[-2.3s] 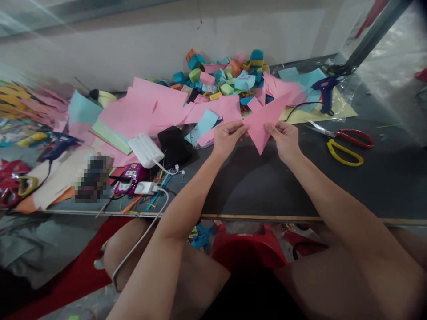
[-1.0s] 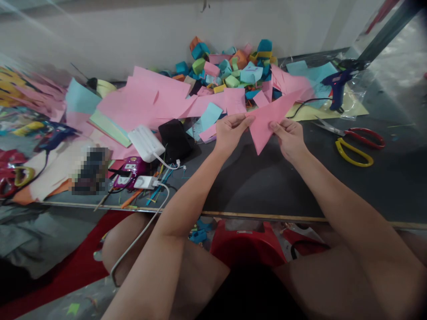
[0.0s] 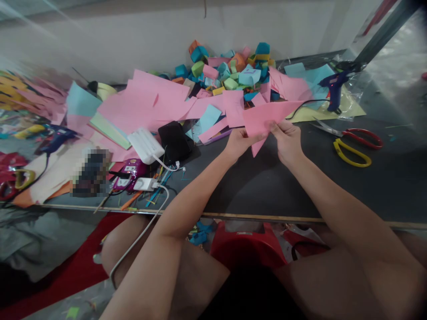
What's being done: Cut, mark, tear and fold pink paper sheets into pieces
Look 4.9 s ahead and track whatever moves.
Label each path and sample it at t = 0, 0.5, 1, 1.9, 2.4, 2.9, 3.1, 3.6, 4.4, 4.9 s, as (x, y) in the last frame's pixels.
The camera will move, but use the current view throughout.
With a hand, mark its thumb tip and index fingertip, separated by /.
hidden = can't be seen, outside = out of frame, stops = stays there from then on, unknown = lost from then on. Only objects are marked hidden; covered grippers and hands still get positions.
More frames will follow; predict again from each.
folded pink paper sheet: (262, 120) (261, 120) (267, 115) (262, 123) (258, 119) (257, 142) (257, 124) stops
left hand: (268, 134)/(261, 134) (270, 139)/(263, 141) (267, 147)/(262, 146) (264, 142)/(259, 144) (260, 138)/(255, 142) (250, 160)/(255, 164) (252, 136)/(253, 137) (255, 117)/(244, 133) (236, 110)/(234, 112) (229, 106)/(229, 111)
right hand: (269, 122)/(268, 135) (269, 120)/(273, 136) (278, 115)/(276, 129) (287, 111)/(282, 114) (309, 99)/(302, 104) (259, 136)/(255, 135) (267, 122)/(269, 126) (271, 118)/(272, 121) (271, 117)/(271, 121) (268, 119)/(269, 124)

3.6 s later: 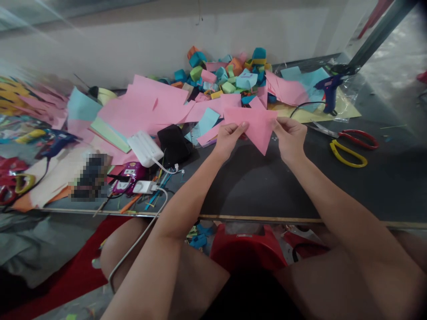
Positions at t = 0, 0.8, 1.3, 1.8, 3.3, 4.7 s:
folded pink paper sheet: (257, 125) (256, 126) (256, 128) (255, 130) (260, 133) (240, 120)
left hand: (253, 120)/(242, 136) (233, 113)/(232, 115) (227, 109)/(227, 114) (223, 107)/(225, 115) (257, 137)/(257, 139) (229, 117)/(228, 119)
right hand: (268, 121)/(269, 123) (268, 120)/(268, 123) (265, 122)/(267, 126) (263, 123)/(266, 128) (262, 138)/(261, 135) (283, 120)/(286, 116)

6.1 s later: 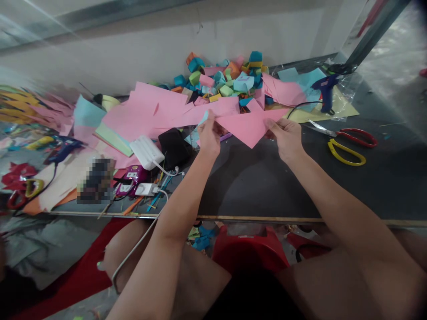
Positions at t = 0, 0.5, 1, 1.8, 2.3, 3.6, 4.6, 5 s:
folded pink paper sheet: (250, 125) (256, 122) (256, 137) (251, 154) (251, 155) (241, 147) (239, 153) (240, 132)
left hand: (207, 102)/(219, 120) (246, 128)/(244, 136) (255, 134)/(245, 144) (249, 127)/(245, 128) (246, 123)/(243, 127) (237, 122)/(238, 128) (229, 113)/(236, 125) (233, 119)/(235, 129)
right hand: (265, 116)/(266, 126) (254, 130)/(256, 137) (256, 126)/(260, 135) (245, 138)/(256, 145) (244, 141)/(254, 147) (247, 145)/(255, 150) (246, 155)/(255, 157) (251, 139)/(256, 135)

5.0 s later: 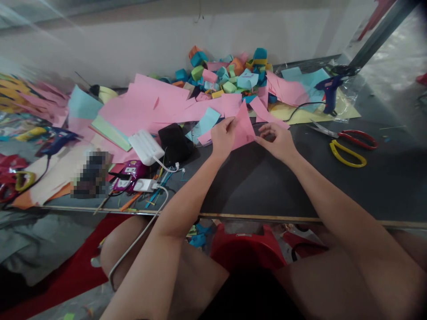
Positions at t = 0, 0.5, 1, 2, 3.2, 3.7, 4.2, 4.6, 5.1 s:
folded pink paper sheet: (243, 130) (260, 136) (261, 139) (260, 131) (259, 105) (259, 118) (260, 123) (259, 121) (261, 125)
left hand: (236, 117)/(237, 127) (256, 134)/(260, 134) (259, 137)/(261, 141) (250, 130)/(254, 133) (254, 120)/(245, 132) (252, 125)/(250, 129) (251, 125)/(245, 133) (250, 124)/(248, 130) (247, 126)/(249, 119)
right hand: (254, 137)/(259, 134) (262, 135)/(263, 133) (262, 139)/(261, 134) (280, 127)/(277, 122) (259, 128)/(264, 135) (265, 122)/(266, 128) (281, 113)/(275, 123) (283, 107)/(277, 110) (275, 113)/(281, 101)

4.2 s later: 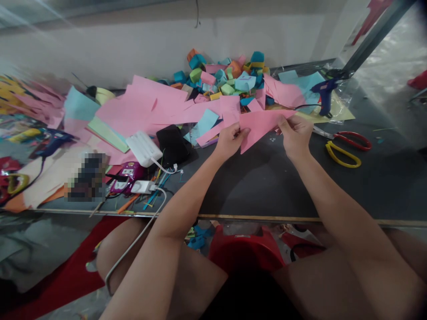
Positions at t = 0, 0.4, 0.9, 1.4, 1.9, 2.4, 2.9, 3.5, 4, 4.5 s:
folded pink paper sheet: (258, 124) (256, 123) (259, 127) (258, 135) (248, 150) (248, 154) (250, 145) (264, 131) (256, 125) (261, 119)
left hand: (249, 127)/(243, 134) (247, 126)/(246, 131) (244, 127)/(247, 121) (253, 129)/(246, 137) (251, 125)/(247, 130) (245, 121)/(242, 122) (247, 123)/(241, 128) (243, 120)/(238, 125) (236, 114)/(228, 109) (265, 143)/(255, 115)
right hand: (278, 115)/(272, 124) (280, 109)/(274, 111) (272, 115)/(277, 103) (258, 128)/(261, 116) (248, 141)/(253, 142) (247, 144)/(252, 146) (252, 136)/(255, 139) (273, 115)/(272, 117) (263, 123)/(267, 129) (257, 125)/(262, 128)

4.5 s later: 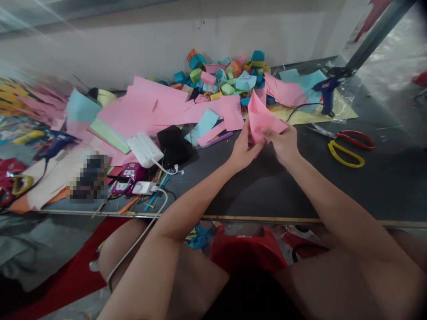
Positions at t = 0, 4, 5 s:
folded pink paper sheet: (262, 119) (255, 141) (246, 139)
left hand: (266, 143)/(256, 114) (260, 140)/(254, 145) (247, 128)/(240, 136)
right hand: (257, 125)/(262, 127) (260, 134)/(268, 126) (256, 139)/(259, 138)

